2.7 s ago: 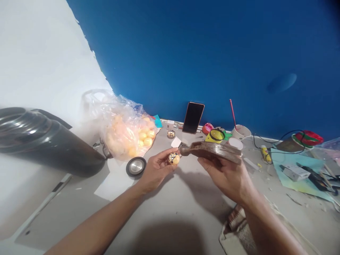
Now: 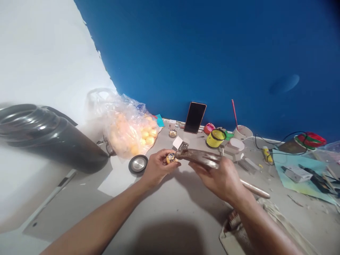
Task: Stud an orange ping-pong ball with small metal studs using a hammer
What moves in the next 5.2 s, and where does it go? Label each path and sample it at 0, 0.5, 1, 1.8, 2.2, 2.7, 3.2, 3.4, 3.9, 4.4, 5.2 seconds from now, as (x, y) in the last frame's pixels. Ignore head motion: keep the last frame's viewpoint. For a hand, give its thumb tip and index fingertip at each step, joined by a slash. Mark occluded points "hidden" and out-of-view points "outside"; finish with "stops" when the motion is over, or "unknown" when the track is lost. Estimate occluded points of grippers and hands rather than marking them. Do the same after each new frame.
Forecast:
claw hammer with wooden handle: (210, 159) (214, 152) (239, 176) (231, 171) stops
partly studded orange ping-pong ball: (171, 159) (174, 157) (169, 157) (169, 155) (167, 155) (166, 157) (173, 165) (174, 168) (173, 168) (173, 167) (176, 158)
small metal stud: hidden hidden hidden hidden hidden hidden (177, 153) (177, 158) (177, 159) (178, 161) (181, 160)
left hand: (180, 164)/(177, 156) (180, 163)/(179, 150) (169, 153)/(174, 152) (164, 146)/(173, 148) (163, 146)/(171, 150) (164, 146)/(171, 150) (179, 158)/(178, 163) (178, 159)/(177, 164) (180, 161)/(176, 165) (180, 161)/(178, 165) (181, 163)/(180, 149)
right hand: (194, 162)/(187, 155) (203, 154)/(201, 149) (204, 156)/(206, 155) (185, 145)/(184, 145) (182, 146)/(183, 147) (183, 144)/(182, 145) (179, 154)/(179, 158) (179, 160)/(177, 162) (179, 161)/(177, 161) (180, 161)/(178, 163) (182, 159)/(183, 163)

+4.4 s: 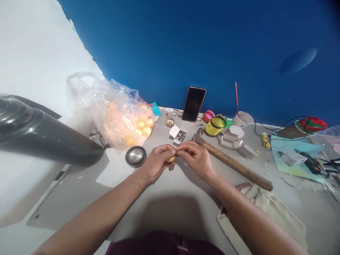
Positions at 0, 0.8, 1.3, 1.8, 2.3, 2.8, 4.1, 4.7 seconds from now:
partly studded orange ping-pong ball: (171, 158) (174, 148) (174, 148) (174, 147) (175, 148) stops
left hand: (178, 152)/(176, 156) (179, 153)/(178, 139) (179, 154)/(177, 142) (177, 152)/(176, 140) (180, 155)/(178, 141) (180, 156)/(179, 142) stops
right hand: (178, 152)/(176, 154) (180, 149)/(181, 154) (180, 150)/(181, 155) stops

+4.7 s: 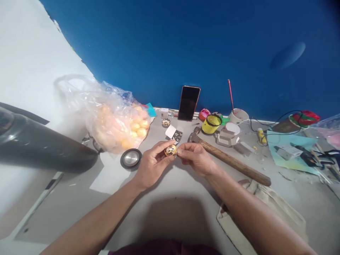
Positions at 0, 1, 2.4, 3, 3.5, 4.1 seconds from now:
claw hammer with wooden handle: (226, 158) (226, 158) (227, 155) (207, 129) (199, 143) (201, 143)
left hand: (176, 156)/(176, 143) (175, 156)/(175, 142) (168, 146)/(171, 140) (174, 154)/(171, 142) (176, 158)/(172, 149) (175, 158)/(174, 149)
right hand: (177, 153)/(180, 157) (176, 153)/(179, 157) (200, 145)/(202, 140) (194, 140)/(196, 144) (185, 150)/(182, 145) (186, 149)/(184, 146)

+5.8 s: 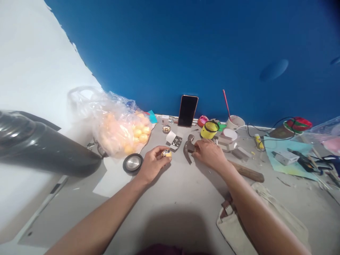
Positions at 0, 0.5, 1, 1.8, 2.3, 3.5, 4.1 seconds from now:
partly studded orange ping-pong ball: (166, 154) (167, 155) (166, 154) (166, 154) (169, 155) (172, 169) (170, 169)
small metal stud: hidden hidden hidden hidden (177, 147) (177, 163) (177, 165)
left hand: (173, 158)/(170, 151) (173, 158)/(169, 151) (173, 158)/(170, 151) (173, 158)/(170, 151) (175, 160)/(173, 149) (179, 161)/(175, 166) (179, 162)/(175, 166)
right hand: (197, 151)/(197, 148) (181, 139)/(181, 138) (180, 139)/(179, 138) (177, 136)/(178, 137) (176, 148)/(178, 152) (177, 164)/(177, 165) (179, 163)/(178, 165)

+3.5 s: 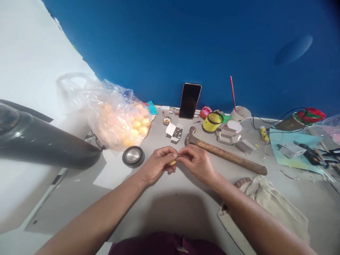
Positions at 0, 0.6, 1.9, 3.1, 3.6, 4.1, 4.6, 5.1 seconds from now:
partly studded orange ping-pong ball: (172, 161) (171, 162) (172, 152) stops
left hand: (179, 154)/(176, 159) (180, 155)/(175, 159) (179, 157)/(179, 145) stops

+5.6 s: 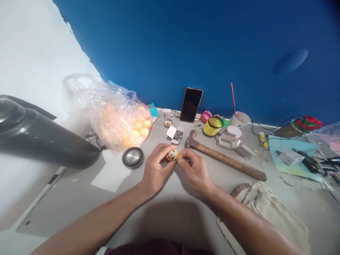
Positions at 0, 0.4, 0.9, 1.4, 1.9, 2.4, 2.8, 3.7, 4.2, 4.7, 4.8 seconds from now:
claw hammer with wooden handle: (224, 158) (224, 158) (224, 158) (224, 158) (224, 158) (224, 158) (212, 139) (203, 145) (209, 141) (210, 144) (210, 141)
left hand: (176, 158)/(177, 149) (175, 157)/(177, 148) (175, 155)/(176, 147) (181, 160)/(179, 147) (184, 164)/(182, 150) (174, 151)/(177, 146) (178, 156)/(174, 146) (181, 160)/(179, 150) stops
right hand: (178, 159)/(180, 163) (179, 158)/(180, 162) (177, 155)/(178, 160) (179, 152)/(182, 156) (179, 152)/(183, 155) (198, 151)/(202, 148) (201, 145)/(204, 145) (196, 152)/(199, 152) stops

